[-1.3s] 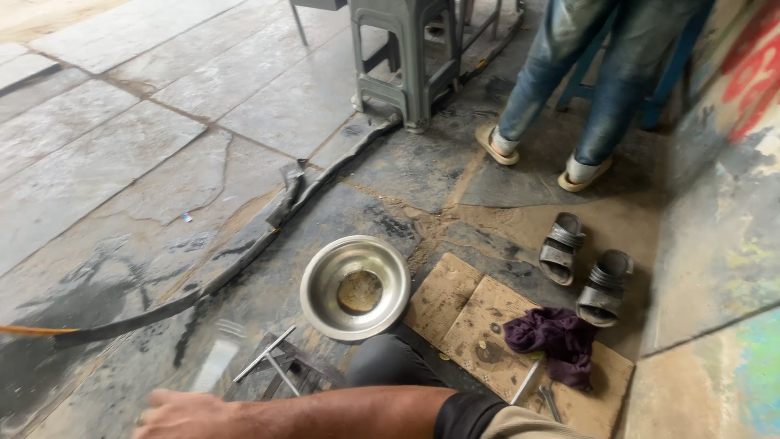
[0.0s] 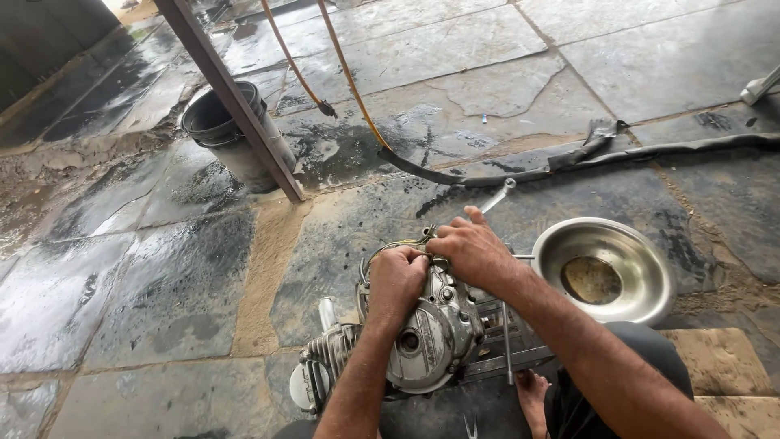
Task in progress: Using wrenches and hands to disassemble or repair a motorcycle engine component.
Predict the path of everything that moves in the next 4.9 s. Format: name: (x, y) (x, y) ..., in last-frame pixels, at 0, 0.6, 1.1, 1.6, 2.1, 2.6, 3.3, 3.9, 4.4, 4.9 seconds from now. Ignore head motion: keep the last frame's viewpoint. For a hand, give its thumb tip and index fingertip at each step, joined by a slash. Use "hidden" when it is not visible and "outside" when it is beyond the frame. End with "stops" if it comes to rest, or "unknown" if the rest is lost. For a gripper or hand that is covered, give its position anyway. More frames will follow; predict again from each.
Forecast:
silver combination wrench: (485, 207) (519, 275) (490, 207) (494, 219) (524, 255) (489, 208) (483, 199) (487, 197) (521, 248) (491, 266)
right hand: (447, 254)/(433, 254) (457, 280)/(450, 270) (447, 259)/(442, 258) (451, 257)/(442, 255) (461, 266)/(456, 253) (445, 249)/(442, 249) (455, 246)/(443, 249) (454, 245)/(440, 246) (465, 260)/(460, 256) (461, 277)/(453, 265)

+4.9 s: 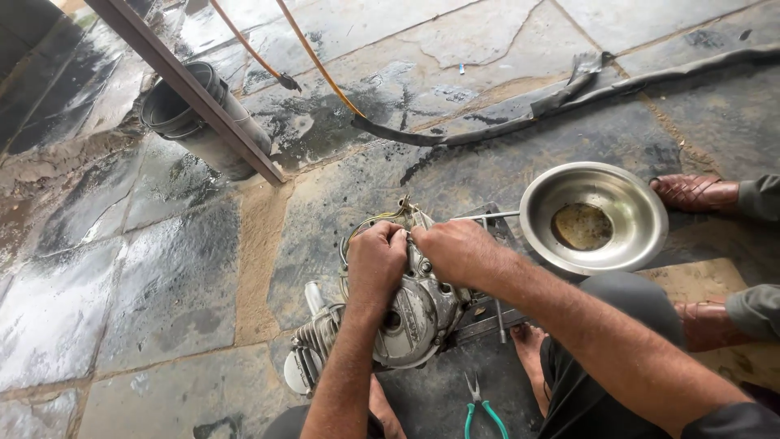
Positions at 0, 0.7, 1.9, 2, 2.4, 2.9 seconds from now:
silver combination wrench: (469, 239) (443, 163) (484, 222) (476, 195) (445, 169) (477, 200)
right hand: (439, 254)/(429, 242) (419, 224)/(415, 227) (428, 244)/(425, 236) (426, 238)/(421, 232) (415, 232)/(418, 231) (426, 236)/(423, 236)

